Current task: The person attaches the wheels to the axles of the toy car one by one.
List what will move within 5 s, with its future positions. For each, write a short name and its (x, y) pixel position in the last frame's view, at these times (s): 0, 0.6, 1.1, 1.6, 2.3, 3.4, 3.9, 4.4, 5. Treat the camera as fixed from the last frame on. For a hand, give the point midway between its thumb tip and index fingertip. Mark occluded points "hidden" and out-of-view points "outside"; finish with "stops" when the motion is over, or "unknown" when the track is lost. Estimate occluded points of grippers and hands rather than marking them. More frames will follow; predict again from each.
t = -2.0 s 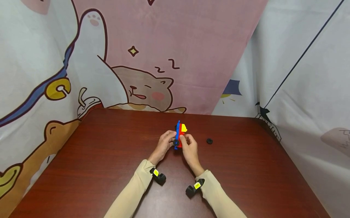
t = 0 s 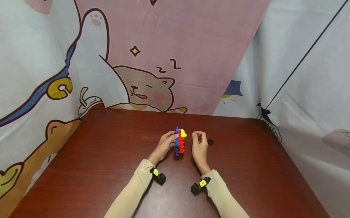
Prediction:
black toy wheel: (211, 142) (211, 142) (211, 141) (212, 139) (209, 136) (193, 139) (187, 137) (183, 135) (181, 135)
right hand: (198, 133) (223, 134) (213, 139) (214, 138) (212, 136) (196, 139) (191, 138) (186, 135) (184, 134)

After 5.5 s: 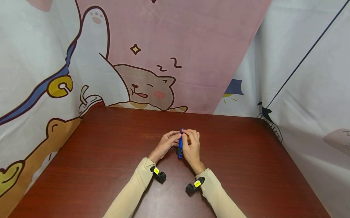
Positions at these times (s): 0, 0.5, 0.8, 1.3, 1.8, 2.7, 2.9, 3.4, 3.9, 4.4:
red, yellow and blue toy car: (182, 144) (182, 144) (182, 144) (182, 145) (182, 145) (177, 138) (181, 138) (182, 137) (183, 134) (183, 134)
left hand: (185, 134) (185, 135) (185, 134) (185, 134) (185, 134) (178, 130) (180, 131) (179, 131) (183, 132) (185, 133)

